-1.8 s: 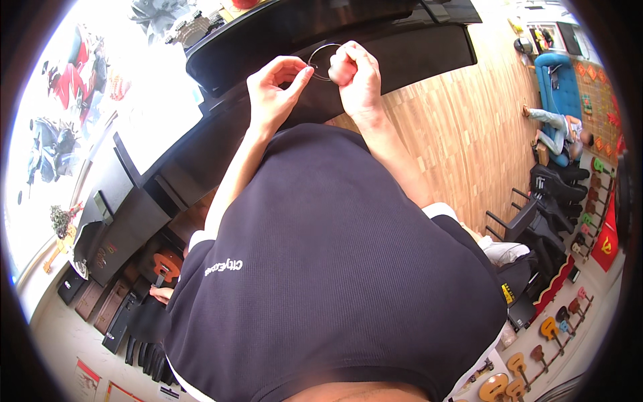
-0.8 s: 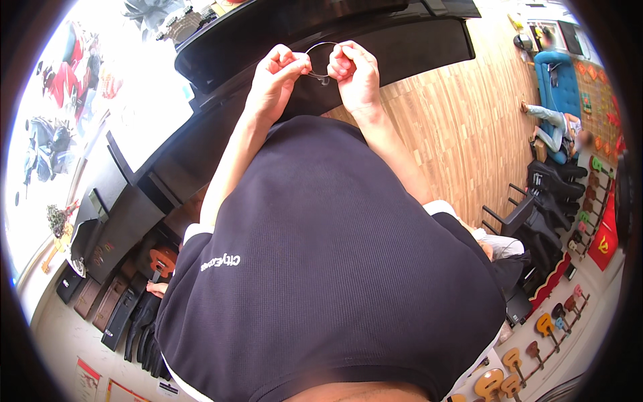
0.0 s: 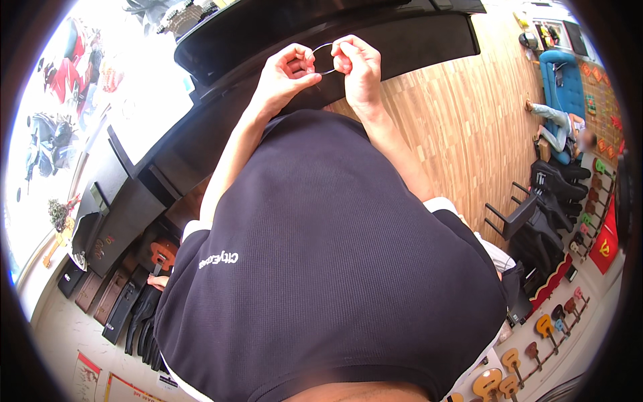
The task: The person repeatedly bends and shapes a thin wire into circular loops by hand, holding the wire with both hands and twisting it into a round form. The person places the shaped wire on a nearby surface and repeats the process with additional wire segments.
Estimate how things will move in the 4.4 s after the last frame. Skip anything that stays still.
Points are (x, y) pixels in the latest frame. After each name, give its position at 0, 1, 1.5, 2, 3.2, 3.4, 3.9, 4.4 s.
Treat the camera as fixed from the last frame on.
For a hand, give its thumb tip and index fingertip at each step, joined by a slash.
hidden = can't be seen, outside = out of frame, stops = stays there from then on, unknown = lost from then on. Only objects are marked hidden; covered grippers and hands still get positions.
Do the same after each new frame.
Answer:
thin coiled metal wire: (325, 58) (335, 50) (314, 51) (308, 49) (320, 48) (323, 45) stops
left hand: (321, 77)/(312, 62) (312, 63)/(309, 59) (305, 56)/(301, 53) (296, 52)/(298, 50) (312, 66)/(312, 61) (309, 65)/(310, 59) (305, 63)/(311, 63) (310, 61)/(311, 59)
right hand: (344, 45)/(334, 52) (360, 40)/(352, 46) (342, 41)/(332, 51) (331, 37)/(322, 46) (342, 33)/(335, 42) (347, 32)/(338, 41) (347, 32)/(339, 40) (350, 29)/(346, 39)

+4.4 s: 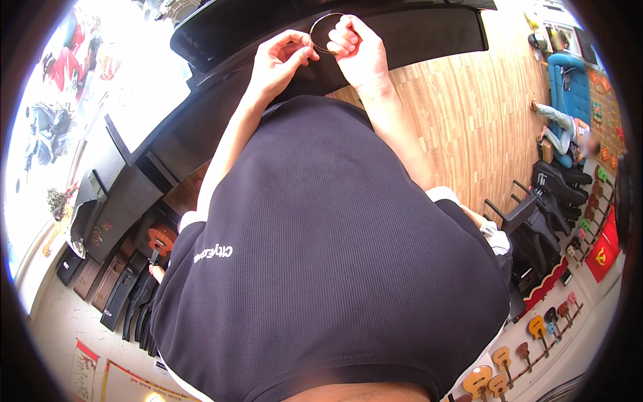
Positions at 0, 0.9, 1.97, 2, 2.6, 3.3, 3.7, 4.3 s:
thin coiled metal wire: (329, 33) (324, 31) (319, 35) (319, 34) (292, 33) (310, 13) (309, 14) (295, 18)
left hand: (311, 49)/(312, 46) (310, 48)/(311, 48) (303, 48)/(311, 44) (302, 47)/(310, 43) (266, 34)/(279, 34) (308, 53)/(306, 47) (305, 49)/(301, 44) (300, 52)/(299, 36)
right hand: (354, 18)/(349, 27) (344, 18)/(343, 27) (334, 23)/(330, 31) (334, 23)/(330, 31) (315, 37)/(307, 36) (323, 26)/(320, 28) (324, 27)/(320, 29) (318, 30)/(312, 32)

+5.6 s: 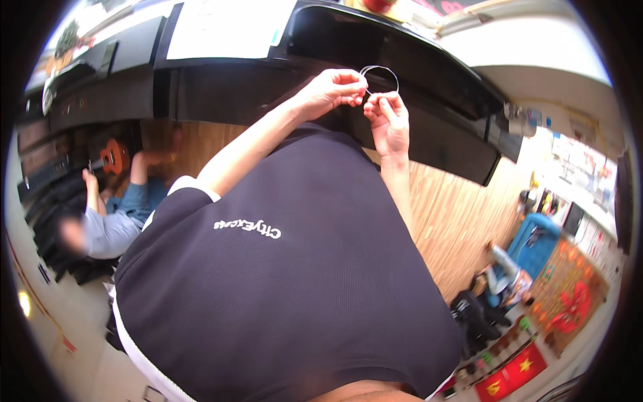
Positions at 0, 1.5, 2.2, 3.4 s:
thin coiled metal wire: (379, 81) (260, 62) (260, 33) (240, 23)
left hand: (361, 85)/(363, 87) (247, 61)/(247, 55) (266, 25)/(265, 21) (275, 121)/(271, 111)
right hand: (384, 99)/(382, 98) (293, 95)/(288, 96) (306, 85)/(300, 88) (322, 124)/(323, 117)

